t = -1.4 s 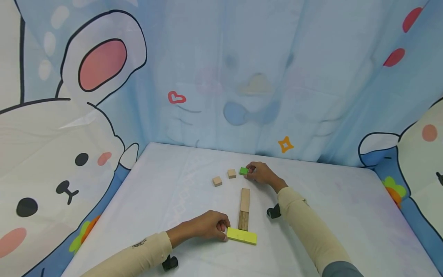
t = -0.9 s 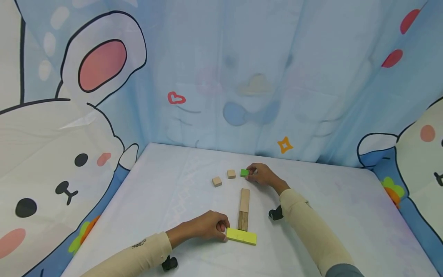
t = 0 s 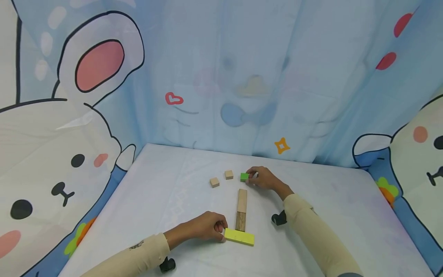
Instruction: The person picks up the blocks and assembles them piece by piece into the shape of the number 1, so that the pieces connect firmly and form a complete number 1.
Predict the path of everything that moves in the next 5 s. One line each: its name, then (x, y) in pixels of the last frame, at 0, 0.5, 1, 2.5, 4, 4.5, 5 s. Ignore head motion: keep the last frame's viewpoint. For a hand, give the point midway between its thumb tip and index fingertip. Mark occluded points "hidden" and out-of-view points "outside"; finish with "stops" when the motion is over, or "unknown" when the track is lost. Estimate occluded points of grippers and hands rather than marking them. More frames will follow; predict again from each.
green cube block: (244, 177) (248, 179) (252, 182) (250, 186) stops
left hand: (237, 232) (237, 231) (238, 232) (238, 232) (238, 232) (237, 231) (233, 207)
right hand: (258, 177) (262, 179) (265, 181) (264, 185) stops

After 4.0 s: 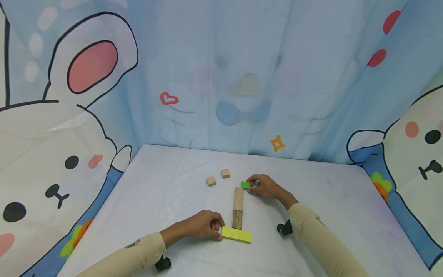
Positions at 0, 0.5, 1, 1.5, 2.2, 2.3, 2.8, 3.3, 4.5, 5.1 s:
left hand: (235, 230) (233, 229) (230, 205) (231, 185) (234, 174) (234, 173) (235, 172) (235, 174) stops

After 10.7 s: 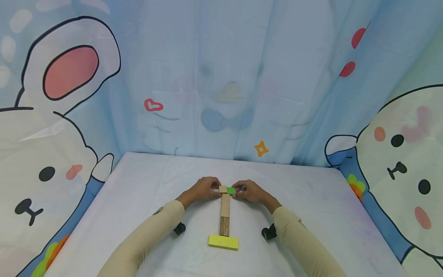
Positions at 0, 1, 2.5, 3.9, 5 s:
left hand: (233, 189) (226, 183) (208, 186) stops

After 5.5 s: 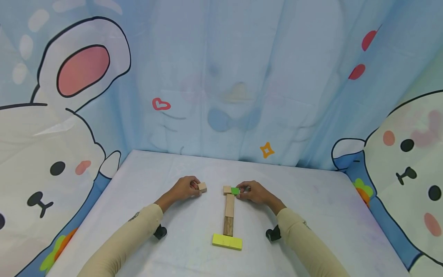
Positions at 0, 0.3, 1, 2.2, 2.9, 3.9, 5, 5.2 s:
plain wooden cube block: (202, 188) (203, 187) (205, 188) (208, 189) (210, 189) (214, 189) (219, 190) (219, 190)
left hand: (213, 188) (214, 187) (216, 188) (219, 188) (221, 188) (225, 188) (229, 190) (229, 190)

